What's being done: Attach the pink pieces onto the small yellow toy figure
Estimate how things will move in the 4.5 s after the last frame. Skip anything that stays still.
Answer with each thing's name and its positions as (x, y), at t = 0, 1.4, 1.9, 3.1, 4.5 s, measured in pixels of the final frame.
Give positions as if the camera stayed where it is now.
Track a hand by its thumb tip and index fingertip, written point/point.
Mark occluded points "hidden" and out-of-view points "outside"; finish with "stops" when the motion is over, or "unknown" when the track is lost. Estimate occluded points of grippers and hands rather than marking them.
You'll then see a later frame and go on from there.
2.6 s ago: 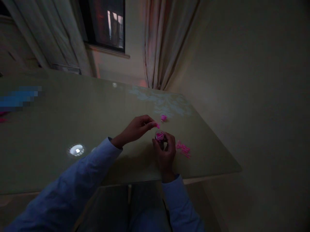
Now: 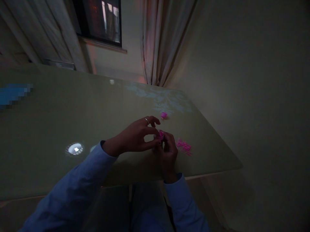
small clear container with yellow figure and pink filling: (161, 138) (155, 132) (154, 131) (154, 132) (156, 134)
left hand: (159, 142)/(158, 139) (156, 141)/(155, 134) stops
right hand: (156, 140)/(158, 133) (160, 142)/(169, 132) (190, 153)/(191, 144) (191, 142)/(187, 142) (183, 135)/(183, 137)

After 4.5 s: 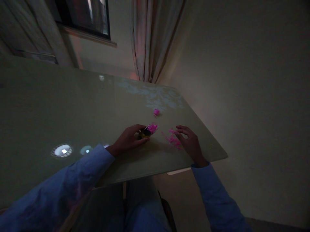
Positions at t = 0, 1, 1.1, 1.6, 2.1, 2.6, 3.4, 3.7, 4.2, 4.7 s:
small pink piece: (172, 131) (157, 128) (156, 128) (153, 125) hidden hidden hidden hidden hidden hidden
right hand: (175, 131)/(175, 132) (158, 129)/(157, 128) (156, 129)/(156, 128) (154, 125)/(151, 126) (158, 127)/(156, 124) (162, 131)/(157, 123) (154, 134)/(149, 124) (151, 134)/(150, 130) (149, 136)/(148, 131) (160, 133)/(161, 122)

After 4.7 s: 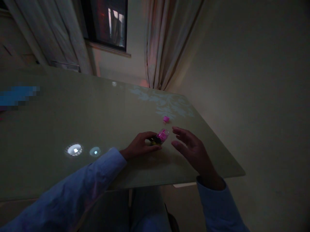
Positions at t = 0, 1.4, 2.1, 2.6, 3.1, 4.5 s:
small clear container with yellow figure and pink filling: (159, 139) (153, 155) (159, 154) (159, 153) stops
left hand: (161, 148)/(160, 138) (154, 138)/(157, 134) (167, 138)/(167, 140) (173, 145)/(175, 147) (178, 146)/(180, 148) (177, 142)/(177, 142)
right hand: (172, 141)/(172, 130) (146, 162)/(147, 143) (151, 161)/(153, 142) (152, 159)/(154, 142) (151, 158)/(154, 140) (152, 153)/(155, 140)

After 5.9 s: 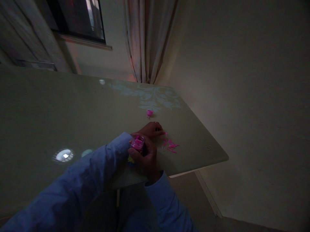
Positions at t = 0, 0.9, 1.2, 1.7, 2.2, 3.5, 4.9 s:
small clear container with yellow figure and pink filling: (137, 148) (137, 147) (138, 147) (145, 140) (144, 139) (143, 140) (146, 141)
small pink piece: (166, 134) (166, 131) (159, 122) (137, 116) (135, 127) (142, 132) hidden
left hand: (164, 133)/(161, 134) (166, 130)/(161, 132) (163, 122)/(155, 127) (138, 116)/(133, 122) (134, 126)/(132, 131) (140, 135)/(142, 138) (142, 137)/(145, 135)
right hand: (127, 151)/(132, 137) (128, 151)/(132, 137) (130, 148)/(134, 135) (138, 140)/(144, 132) (136, 138)/(143, 129) (137, 138)/(140, 131) (137, 139)/(140, 137)

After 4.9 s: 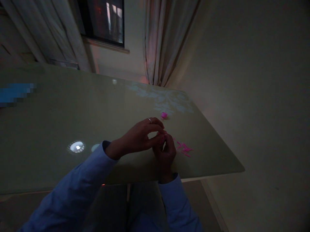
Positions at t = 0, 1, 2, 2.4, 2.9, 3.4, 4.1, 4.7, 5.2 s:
left hand: (164, 137)/(166, 135) (159, 137)/(160, 136) (162, 143)/(168, 136) (161, 142)/(162, 136) (162, 146)/(159, 141) (163, 143)/(162, 139) (164, 149)/(161, 141) (164, 143)/(163, 141) (155, 147)/(157, 116)
right hand: (155, 138)/(158, 137) (153, 139)/(158, 134) (152, 140)/(157, 137) (155, 139)/(158, 133) (153, 140)/(159, 132) (154, 140)/(160, 132) (154, 139)/(159, 132) (154, 140)/(160, 132) (155, 140)/(161, 133)

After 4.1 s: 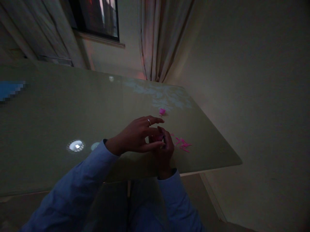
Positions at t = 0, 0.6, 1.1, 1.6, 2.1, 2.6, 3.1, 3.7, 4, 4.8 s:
small clear container with yellow figure and pink filling: (163, 139) (162, 138) (161, 137) (158, 140) (153, 136) (151, 132) (149, 129) stops
left hand: (162, 146)/(159, 138) (163, 139)/(162, 138) (154, 144)/(155, 113) (153, 157)/(158, 125) (153, 145)/(154, 132) (153, 140)/(154, 128) (152, 138)/(151, 129) stops
right hand: (152, 136)/(157, 129) (152, 136)/(158, 129) (154, 137)/(160, 130) (153, 140)/(159, 129) (148, 143)/(160, 126) (164, 149)/(176, 134) (188, 151)/(190, 139) (186, 147)/(186, 139) stops

